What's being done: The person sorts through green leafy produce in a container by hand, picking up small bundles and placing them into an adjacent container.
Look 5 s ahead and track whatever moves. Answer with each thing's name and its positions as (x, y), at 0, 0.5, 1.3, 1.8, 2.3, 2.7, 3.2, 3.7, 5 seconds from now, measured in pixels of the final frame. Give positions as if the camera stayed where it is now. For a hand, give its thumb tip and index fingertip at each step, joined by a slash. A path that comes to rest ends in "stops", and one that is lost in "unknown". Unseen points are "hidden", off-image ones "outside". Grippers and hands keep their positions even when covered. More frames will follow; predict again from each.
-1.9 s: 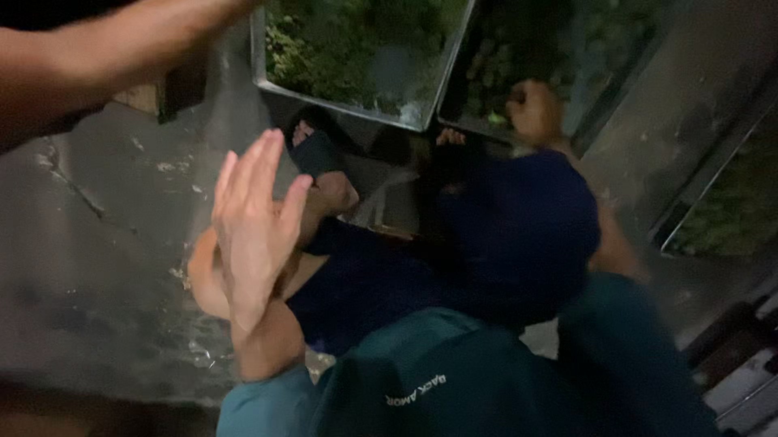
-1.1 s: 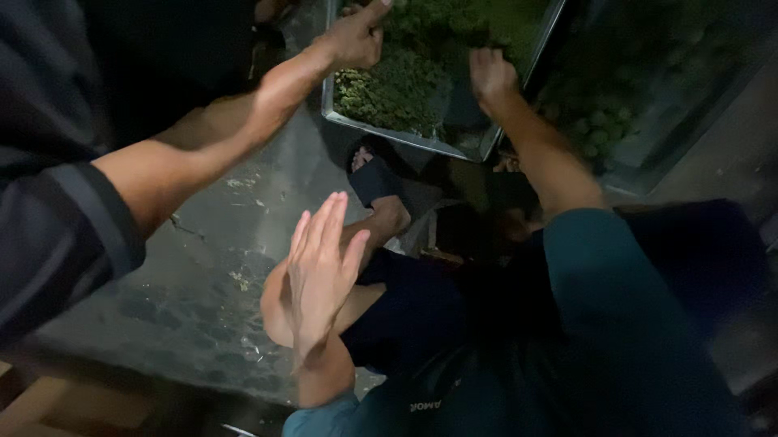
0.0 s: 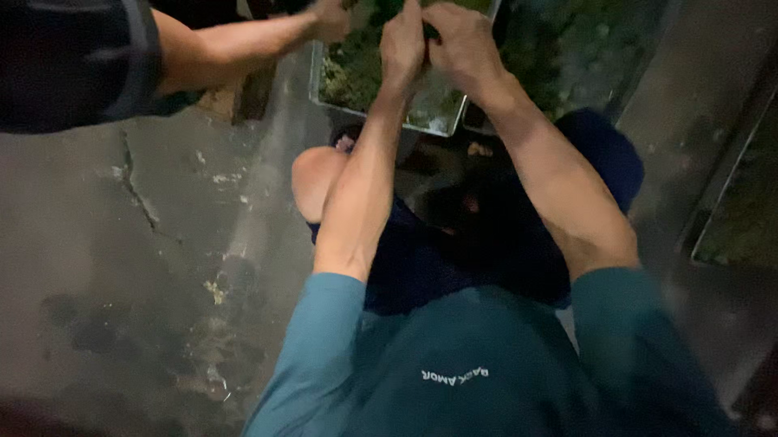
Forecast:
green moss clump: (428, 42) hidden hidden (420, 63) (414, 59) (409, 57) (402, 53) (424, 50) (403, 88)
small green moss ball: hidden hidden hidden hidden hidden hidden (482, 47) (491, 76) (484, 118)
left hand: (411, 1)/(423, 33) (414, 21)/(408, 36) (419, 37)/(413, 47) (421, 43)/(420, 52) (409, 32)/(421, 62) (419, 34)/(414, 70) (398, 17)/(403, 38) (420, 9)/(429, 20) (387, 61)/(406, 71)
right hand: (424, 32)/(420, 19) (438, 28)/(445, 31) (447, 34)/(455, 45) (453, 27)/(454, 32) (456, 23)/(453, 35) (441, 36)/(447, 46) (502, 25)/(481, 33) (508, 48)/(499, 49) (495, 90)/(481, 103)

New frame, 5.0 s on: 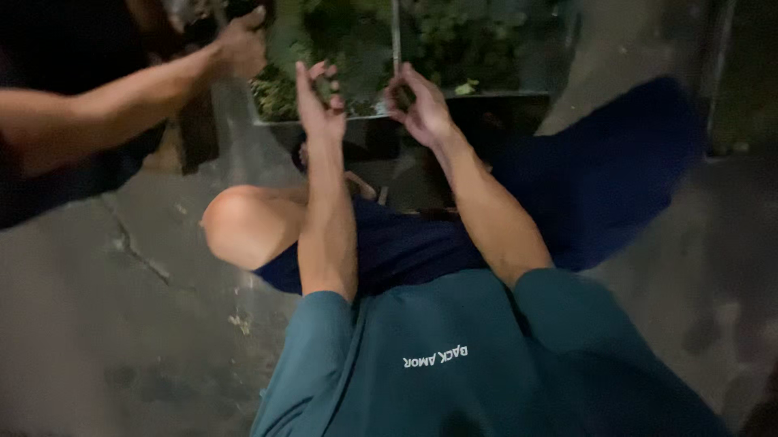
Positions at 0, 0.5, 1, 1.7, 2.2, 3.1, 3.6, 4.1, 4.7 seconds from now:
green moss clump: (323, 89) (354, 95) hidden hidden hidden hidden hidden hidden hidden
small green moss ball: (404, 97) (420, 96) hidden hidden hidden hidden hidden hidden hidden
green moss clump: hidden hidden hidden hidden hidden (356, 48) (353, 55) (329, 60) (294, 66)
left hand: (298, 67)/(320, 71) (336, 76)/(355, 78) (419, 33)/(411, 34) (309, 103)/(300, 91) (294, 92)/(285, 86) (327, 29)/(345, 56) (322, 33)/(347, 48) (291, 28)/(321, 64) (277, 35)/(301, 31)
right hand: (405, 66)/(395, 84) (426, 77)/(416, 86) (507, 50)/(495, 48) (383, 68)/(368, 44) (409, 93)/(397, 73) (369, 36)/(362, 27) (393, 20)/(398, 49) (412, 33)/(418, 65) (408, 101)/(406, 95)

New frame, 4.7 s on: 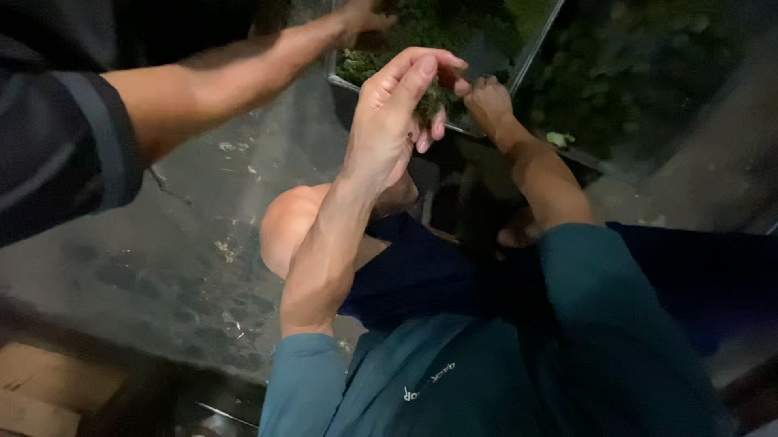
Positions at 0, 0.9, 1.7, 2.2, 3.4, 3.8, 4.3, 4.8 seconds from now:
green moss clump: (429, 103) hidden (472, 77) hidden (435, 98) (434, 108) (483, 109) hidden
small green moss ball: hidden hidden (509, 88) hidden (496, 122) (504, 133) (523, 154) hidden
left hand: (426, 62)/(453, 64) (484, 34)/(477, 77) (478, 22)/(480, 60) (489, 23)/(487, 76) (425, 58)/(438, 81) (415, 74)/(436, 98) (476, 94)/(478, 124) (481, 208)/(487, 174)
right hand: (475, 108)/(474, 99) (480, 94)/(480, 72) (525, 58)/(512, 84) (546, 45)/(528, 78) (514, 83)/(504, 125) (530, 95)/(512, 120) (543, 129)/(524, 141) (480, 115)/(489, 106)

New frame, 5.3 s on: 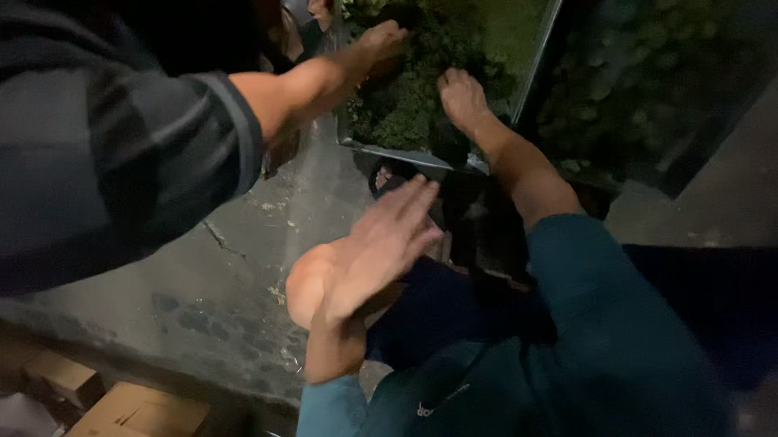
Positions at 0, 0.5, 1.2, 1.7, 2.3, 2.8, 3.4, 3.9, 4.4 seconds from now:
green moss clump: hidden (465, 126) (434, 130) (446, 115) (453, 102) (452, 102) (459, 112) (455, 108) hidden
left hand: (435, 237)/(428, 187) (424, 203)/(412, 155) (412, 69)/(433, 108) (437, 77)/(441, 100) (443, 77)/(450, 91) (438, 71)/(457, 82) (449, 82)/(457, 98) (448, 78)/(463, 97) (441, 74)/(443, 112)
right hand: (453, 102)/(449, 88) (481, 138)/(470, 128) (442, 143)/(433, 104) (486, 91)/(484, 97) (481, 88)/(491, 86) (493, 81)/(486, 91) (490, 93)/(497, 97) (498, 83)/(500, 111) (510, 80)/(502, 117)

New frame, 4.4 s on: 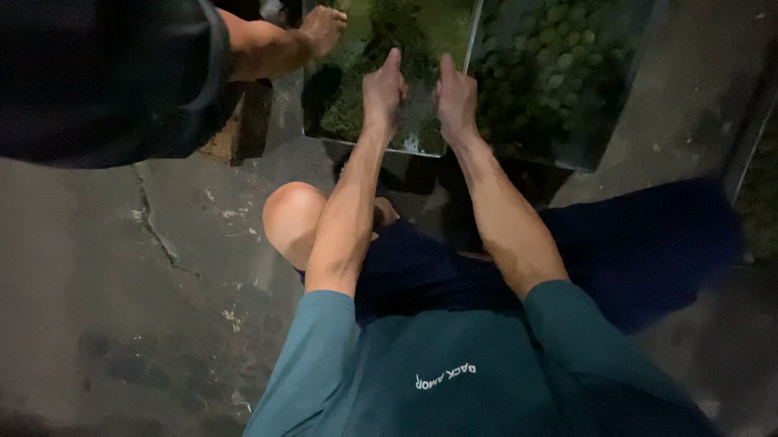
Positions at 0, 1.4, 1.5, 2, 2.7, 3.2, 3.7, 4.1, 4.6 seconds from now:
green moss clump: hidden hidden hidden hidden hidden (429, 112) (400, 97) (410, 95) (404, 89)
left hand: (395, 52)/(399, 85) (389, 124)/(405, 129) (396, 122)/(410, 140) (438, 118)/(427, 96) (366, 133)/(353, 98) (391, 123)/(374, 111) (385, 74)/(394, 109) (399, 72)/(398, 84) (399, 87)/(381, 80)
right hand: (446, 59)/(444, 91) (465, 125)/(455, 133) (474, 129)/(460, 143) (469, 108)/(470, 105) (411, 172)/(410, 167) (425, 117)/(423, 107) (403, 108)/(409, 82) (421, 86)/(426, 92) (420, 84)/(431, 82)

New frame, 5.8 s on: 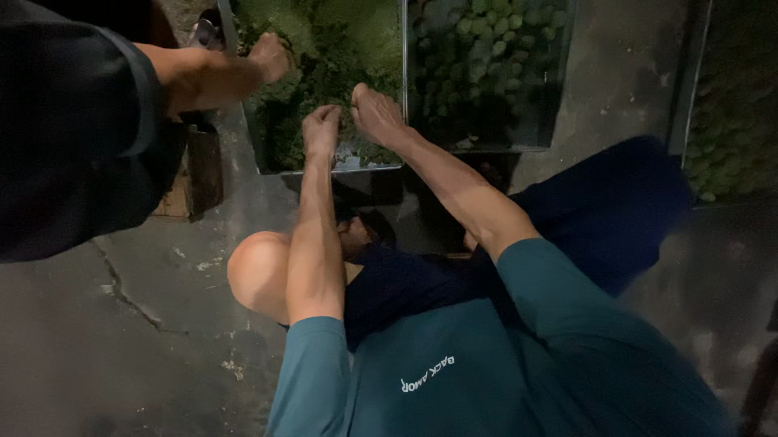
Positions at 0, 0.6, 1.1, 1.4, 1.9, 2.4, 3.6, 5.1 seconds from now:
left hand: (336, 107)/(333, 106) (322, 100)/(336, 108) (319, 90)/(327, 105) (319, 93)/(324, 112) (318, 96)/(337, 107) (326, 87)/(333, 115) (325, 80)/(337, 107) (393, 106)/(372, 86)
right hand: (354, 102)/(364, 109) (350, 95)/(354, 103) (335, 113)/(328, 102) (344, 104)/(349, 110) (357, 90)/(367, 101) (357, 89)/(378, 109) (379, 72)/(387, 100) (467, 85)/(445, 93)

